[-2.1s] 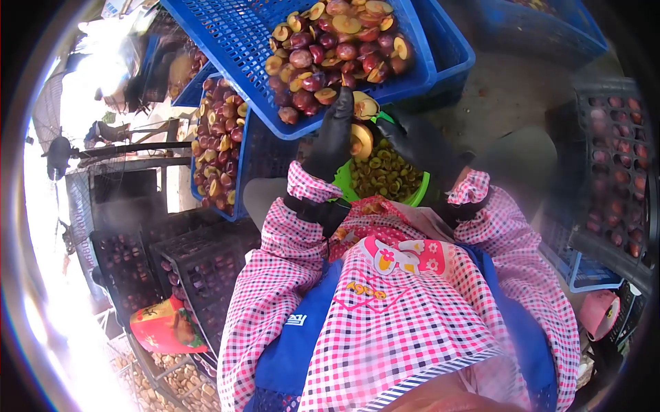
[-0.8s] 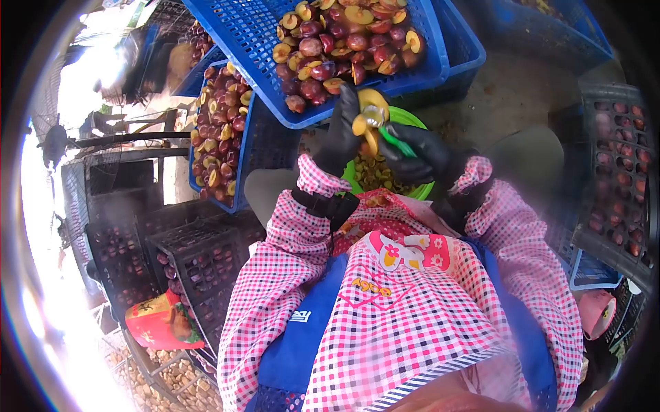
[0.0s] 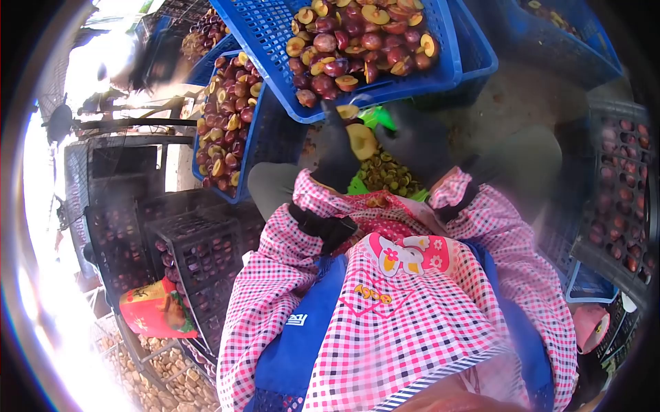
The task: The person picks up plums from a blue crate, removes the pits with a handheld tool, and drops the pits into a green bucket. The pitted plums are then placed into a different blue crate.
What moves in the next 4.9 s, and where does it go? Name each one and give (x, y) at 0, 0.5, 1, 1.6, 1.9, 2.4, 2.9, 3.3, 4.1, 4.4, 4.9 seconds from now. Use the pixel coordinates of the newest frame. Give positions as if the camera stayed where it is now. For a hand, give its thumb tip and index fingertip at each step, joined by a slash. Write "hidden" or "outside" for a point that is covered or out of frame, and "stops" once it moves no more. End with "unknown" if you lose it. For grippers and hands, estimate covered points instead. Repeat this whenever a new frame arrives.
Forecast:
green-handled pitting tool: (379, 115) (391, 112) (409, 103) (383, 125) (382, 133) (384, 158) (427, 88) (401, 103) (389, 128) (393, 147) (389, 142)
plum half: hidden hidden (376, 110) (367, 116) (369, 121) (341, 95) (350, 107) (368, 142) (370, 154) (367, 152) hidden
plum half: hidden hidden (354, 75) (354, 75) (354, 75) (363, 80) (371, 84) (377, 112) (377, 120) (378, 120) hidden
left hand: (342, 113)/(346, 110) (338, 74)/(335, 62) (355, 99)/(381, 94) (344, 94)/(372, 96) (344, 92)/(376, 105) (334, 78)/(342, 74) (358, 73)/(369, 68) (359, 106)/(376, 100) (359, 96)/(385, 110) (361, 92)/(389, 111) (239, 72)/(231, 78)
right hand: (376, 128)/(385, 110) (380, 128)/(390, 113) (410, 96)/(397, 98) (379, 135)/(392, 134) (378, 139)/(386, 141) (382, 142)/(387, 174) (421, 87)/(407, 101) (399, 110)/(398, 113) (386, 137)/(393, 139) (391, 134)/(398, 162) (385, 138)/(383, 158)

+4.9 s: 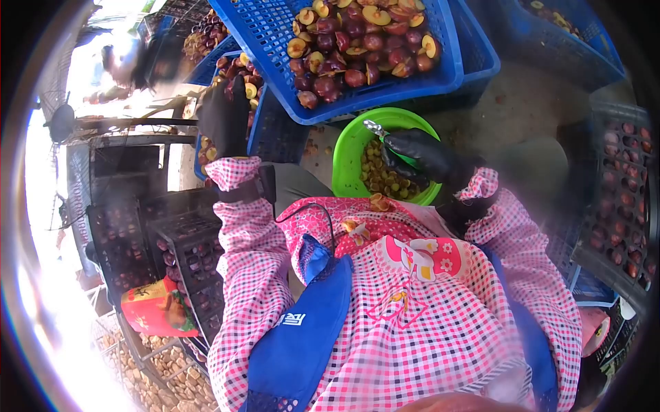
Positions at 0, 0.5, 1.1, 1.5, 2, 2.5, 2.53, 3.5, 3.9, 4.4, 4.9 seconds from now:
green-handled pitting tool: (392, 144) (395, 103) (390, 117) (393, 134) (379, 137) (394, 101) (392, 101) (386, 132) (385, 143) (385, 130) (410, 95)
plum half: hidden (348, 72) (376, 104) (380, 104) hidden hidden hidden hidden hidden hidden hidden
plum half: hidden hidden (316, 61) (316, 61) (316, 61) (329, 67) (337, 76) (374, 114) (320, 97) hidden hidden
left hand: (241, 72)/(233, 78) (354, 71)/(348, 58) (360, 92)/(382, 98) (356, 88)/(385, 91) (249, 77)/(229, 74) (344, 73)/(336, 59) (345, 75)/(344, 65) (349, 85)/(385, 102) (280, 87)/(315, 85) (336, 85)/(330, 81) (363, 67)/(386, 77)
right hand: (388, 140)/(386, 160) (396, 114)/(395, 117) (386, 128)/(396, 128) (394, 122)/(395, 152) (378, 143)/(379, 152) (392, 112)/(392, 117) (391, 114)/(392, 117) (385, 129)/(388, 156) (387, 139)/(388, 167) (390, 132)/(388, 153) (400, 101)/(399, 94)

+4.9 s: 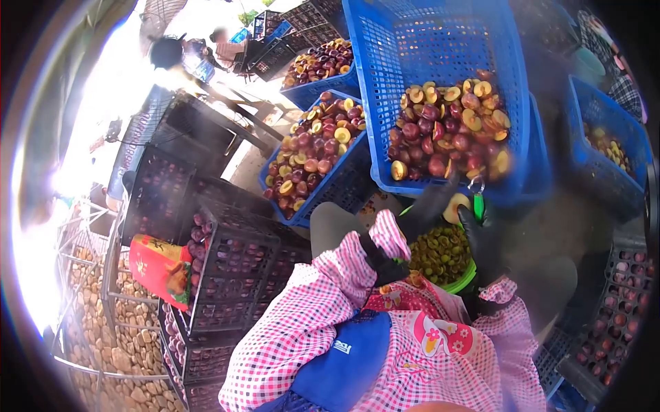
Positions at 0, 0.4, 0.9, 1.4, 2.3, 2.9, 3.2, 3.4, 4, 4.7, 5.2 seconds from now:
green-handled pitting tool: (478, 202) (457, 207) (445, 216) (453, 217) (458, 218) (455, 217) (455, 239) (442, 234) (462, 210) (456, 219) (457, 234)
plum half: (457, 208) (434, 195) (435, 204) (447, 204) (454, 203) (452, 203) (441, 180) hidden hidden hidden hidden
plum half: hidden hidden hidden hidden hidden hidden hidden hidden (428, 220) (434, 234) (435, 232)
left hand: (456, 168)/(466, 181) (412, 169)/(444, 192) (417, 164)/(442, 187) (437, 163)/(462, 197) (449, 156)/(464, 197) (447, 153)/(462, 199) (418, 144)/(450, 165) (425, 131)/(420, 133) (438, 177)/(454, 200) (437, 181)/(457, 202) (445, 177)/(462, 203)
right hand: (470, 204)/(470, 198) (455, 212)/(459, 210) (439, 225)/(447, 224) (449, 226)/(456, 228) (450, 228)/(456, 230) (454, 222)/(452, 230) (449, 236)/(437, 250) (441, 245)/(436, 241) (460, 218)/(458, 215) (451, 225)/(454, 222) (460, 224)/(451, 248)

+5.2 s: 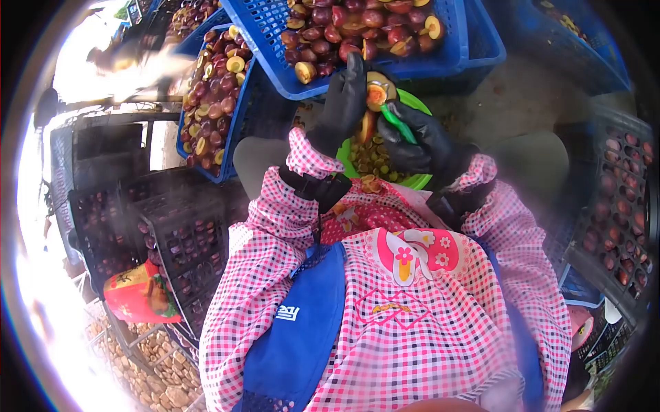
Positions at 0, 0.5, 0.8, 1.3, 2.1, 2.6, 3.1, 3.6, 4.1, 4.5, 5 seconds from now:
green-handled pitting tool: (394, 122) (380, 97) (385, 109) (377, 110) (386, 97) (384, 106) (386, 128) (417, 73) (437, 64) (403, 95) (397, 100)
plum half: (378, 91) (326, 87) (353, 108) hidden hidden hidden hidden hidden hidden hidden hidden
plum half: (366, 127) (317, 122) (339, 144) hidden hidden hidden hidden hidden hidden hidden hidden
plum half: (305, 72) (305, 72) (305, 72) (326, 75) (368, 83) (372, 93) (367, 69) hidden hidden hidden hidden
plum half: hidden hidden hidden hidden hidden hidden hidden hidden (408, 90) (379, 84) (385, 88)
plum half: hidden hidden hidden hidden hidden hidden hidden hidden (396, 120) (370, 118) (374, 121)
left hand: (352, 56)/(389, 81) (305, 67)/(325, 85) (325, 73)/(342, 95) (321, 71)/(312, 54) (346, 63)/(378, 80) (349, 70)/(381, 83) (322, 42)/(371, 54) (384, 55)/(369, 46) (404, 77)/(417, 73) (376, 96)/(381, 74) (367, 78)/(392, 84)
right hand: (395, 107)/(393, 141) (364, 112)/(364, 90) (365, 124)/(366, 106) (369, 131)/(375, 103) (384, 109)/(392, 108) (379, 114)/(385, 122) (385, 128)/(379, 155) (409, 90)/(400, 105) (438, 70)/(424, 70) (401, 107)/(408, 103) (392, 112)/(402, 112)

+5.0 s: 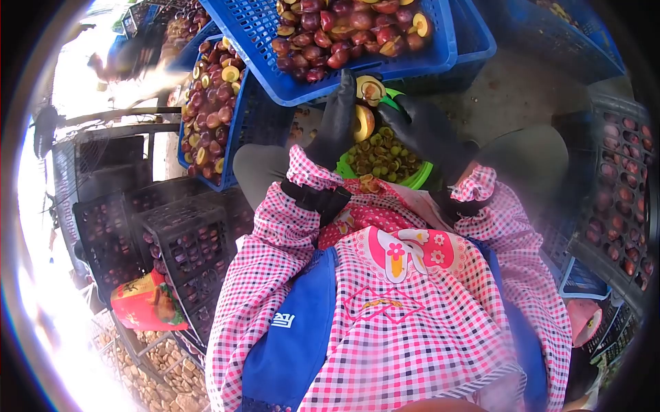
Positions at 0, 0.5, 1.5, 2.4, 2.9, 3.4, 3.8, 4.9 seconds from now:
green-handled pitting tool: (386, 100) (383, 112) (374, 111) (380, 107) (380, 112) (391, 125) (386, 119) (391, 98)
plum half: hidden hidden hidden (360, 97) (366, 101) (370, 79) hidden hidden
left hand: (351, 80)/(378, 85) (355, 76)/(381, 96) (338, 53)/(330, 50) (330, 68)/(369, 94) (335, 64)/(375, 91) (327, 51)/(375, 65) (399, 48)/(393, 32) (353, 77)/(383, 78)
right hand: (381, 112)/(391, 112) (380, 117)/(387, 131) (376, 115)/(383, 139) (376, 117)/(387, 113) (374, 121)/(384, 123) (390, 115)/(394, 149) (384, 127)/(375, 128) (385, 111)/(398, 109)

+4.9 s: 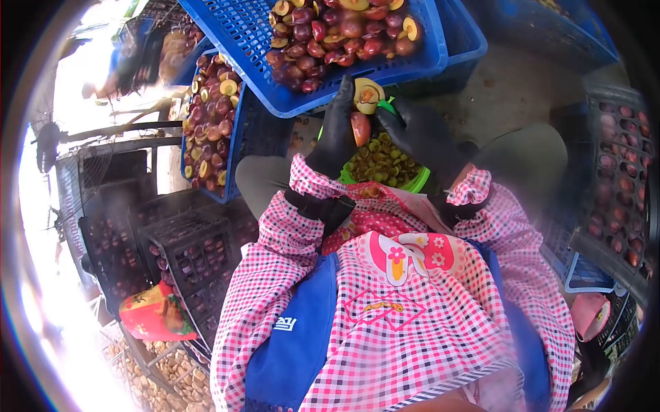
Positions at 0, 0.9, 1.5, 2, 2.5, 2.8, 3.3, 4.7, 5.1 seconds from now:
green-handled pitting tool: (385, 105) (368, 129) (374, 105) (386, 93) (382, 101) (383, 108) (388, 117) (391, 91) (385, 100)
plum half: (368, 95) (352, 95) hidden hidden hidden hidden hidden hidden hidden
plum half: (360, 128) (346, 127) hidden hidden hidden hidden hidden hidden hidden
plum half: hidden hidden hidden (365, 83) (366, 92) (370, 98) (374, 85) hidden hidden
left hand: (345, 87)/(374, 86) (318, 72)/(351, 95) (323, 29)/(328, 17) (350, 76)/(376, 79) (335, 67)/(378, 80) (374, 89)/(362, 73) (334, 59)/(378, 68) (346, 56)/(376, 70) (343, 57)/(382, 77)
right hand: (380, 118)/(393, 115) (367, 131)/(374, 153) (371, 120)/(367, 124) (383, 103)/(389, 96) (374, 112)/(387, 113) (376, 115)/(382, 116) (392, 100)/(393, 138) (388, 101)/(390, 96) (382, 111)/(388, 103)

